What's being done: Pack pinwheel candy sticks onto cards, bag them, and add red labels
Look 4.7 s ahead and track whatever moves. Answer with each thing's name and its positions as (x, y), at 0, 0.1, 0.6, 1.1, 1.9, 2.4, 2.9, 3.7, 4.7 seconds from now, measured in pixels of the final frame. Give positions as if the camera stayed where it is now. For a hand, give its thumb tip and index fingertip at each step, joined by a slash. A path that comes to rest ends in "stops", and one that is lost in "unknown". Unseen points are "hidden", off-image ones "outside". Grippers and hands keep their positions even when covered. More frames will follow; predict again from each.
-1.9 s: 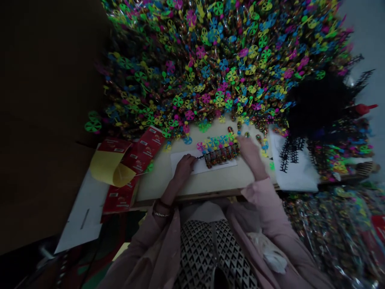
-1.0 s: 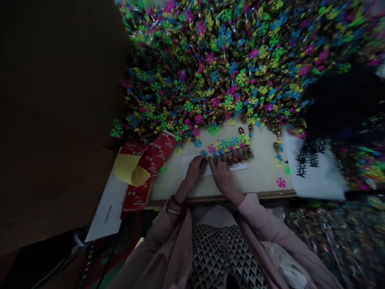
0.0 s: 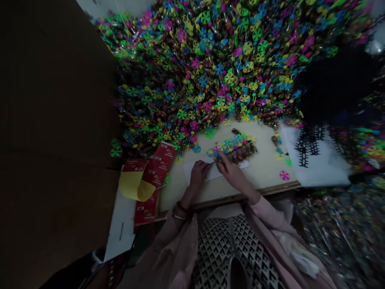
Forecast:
black clip strip of pinwheel candies: (233, 154) (233, 155) (226, 160) (230, 160) (234, 155) (235, 157) (232, 157) (230, 158) (223, 167)
pinwheel candy stick: (237, 133) (237, 133) (238, 137) (233, 126) (198, 149) (208, 155) (203, 163) hidden hidden
left hand: (210, 166)/(212, 165) (210, 166)/(212, 166) (210, 167)/(211, 167) (210, 169)/(211, 167) (208, 168)/(208, 168) (208, 168)/(208, 169) (205, 170)/(208, 169) (204, 170)/(205, 171) (185, 161)/(186, 157)
right hand: (221, 164)/(219, 152) (213, 169)/(212, 159) (235, 136)/(235, 132) (233, 130)/(231, 125) (203, 149)/(200, 148) (205, 158)/(205, 155) (201, 165)/(206, 164) (258, 144)/(254, 145) (204, 146)/(200, 144)

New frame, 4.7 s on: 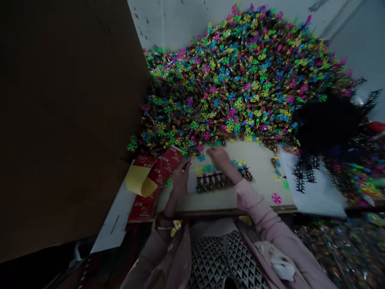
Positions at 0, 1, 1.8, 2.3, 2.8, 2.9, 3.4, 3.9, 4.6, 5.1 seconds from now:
pinwheel candy stick: hidden (253, 151) (268, 168) (258, 171) (252, 168) (252, 168) (252, 168) (252, 168) hidden hidden
pinwheel candy stick: hidden hidden hidden hidden hidden hidden (271, 146) (256, 165) (246, 170) hidden
left hand: (191, 164)/(192, 161) (205, 139)/(210, 137) (234, 180)/(232, 166) (245, 178)/(242, 166) (242, 174)/(242, 164) (242, 173)/(243, 163) (243, 176)/(241, 165) (238, 171)/(235, 163) (237, 146)/(239, 143) (230, 164)/(230, 161)
right hand: (209, 154)/(206, 152) (251, 148)/(251, 150) (262, 172)/(262, 165) (251, 176)/(250, 168) (260, 162)/(255, 164) (255, 149)/(252, 148) (267, 146)/(272, 138) (254, 166)/(253, 160) (235, 177)/(232, 171) (256, 149)/(261, 142)

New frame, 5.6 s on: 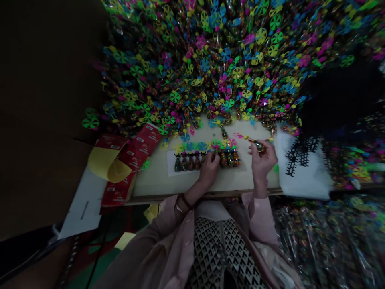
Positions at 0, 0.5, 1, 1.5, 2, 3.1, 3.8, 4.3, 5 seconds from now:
pinwheel candy stick: (237, 140) (222, 151) hidden hidden hidden hidden hidden hidden hidden
pinwheel candy stick: (224, 133) (224, 133) (224, 133) (225, 135) (211, 154) hidden hidden hidden hidden
pinwheel candy stick: hidden hidden hidden hidden hidden hidden (196, 120) (162, 138) (182, 160)
pinwheel candy stick: hidden hidden hidden hidden hidden hidden (216, 122) (225, 117) (194, 161)
left hand: (217, 161)/(219, 159) (218, 162)/(222, 155) (199, 143)/(206, 138) (230, 118)/(236, 115) (183, 155)/(184, 146) (197, 160)/(196, 152) (193, 124)/(195, 124) (166, 139)/(166, 132) (185, 163)/(184, 157)

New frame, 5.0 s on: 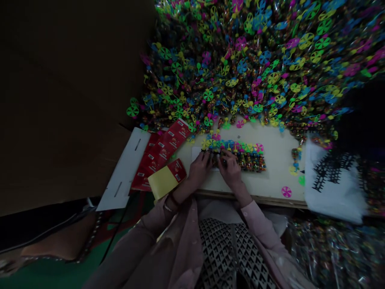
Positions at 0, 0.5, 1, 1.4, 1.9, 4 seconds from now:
black clip strip of pinwheel candies: (232, 161) (232, 160) (231, 159) (232, 159) (233, 160) (202, 204)
red label strip with yellow backing: (161, 160) (161, 160) (161, 160) (161, 160) (161, 160) (148, 140)
pinwheel candy stick: hidden hidden (218, 119) (214, 112) (209, 151) hidden
left hand: (211, 160)/(210, 154) (200, 125)/(202, 128) (217, 128)/(222, 129) (216, 122)/(217, 119) (212, 150)/(206, 154) (9, 288)/(69, 255)
right hand: (219, 161)/(220, 159) (214, 160)/(213, 162) (217, 161)/(213, 158) (235, 155)/(232, 153) (218, 162)/(217, 157) (162, 121)/(151, 111)

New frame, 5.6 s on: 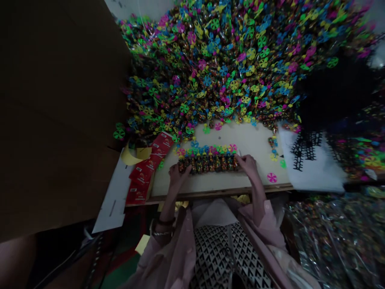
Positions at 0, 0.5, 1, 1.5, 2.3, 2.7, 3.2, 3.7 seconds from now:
white backing card: (209, 165) (235, 159) (238, 161) (241, 174) stops
black clip strip of pinwheel candies: (209, 162) (238, 156) (241, 157) (248, 167) stops
clear plastic bag: hidden hidden hidden hidden (314, 162) (317, 163) (327, 162) (365, 171)
right hand: (236, 155)/(241, 159) (263, 179)/(264, 176) (264, 183)/(265, 183) (300, 185)/(301, 184) (321, 151)/(319, 159) (317, 164)/(317, 159) (330, 163)/(342, 150) outside

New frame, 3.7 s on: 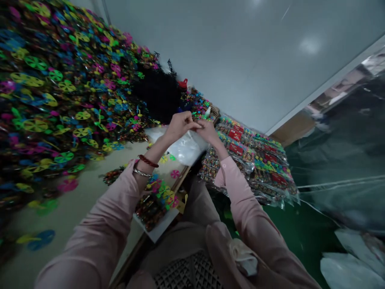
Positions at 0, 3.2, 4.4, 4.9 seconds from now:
clear plastic bag: (188, 143) (216, 192) (176, 235) (183, 240)
clear plastic bag: (179, 141) (177, 130) stops
left hand: (197, 122)/(188, 126) (201, 144)/(205, 143) (152, 214)/(161, 218) (163, 225)/(170, 232)
right hand: (190, 127)/(193, 130) (195, 212)/(185, 216) unknown

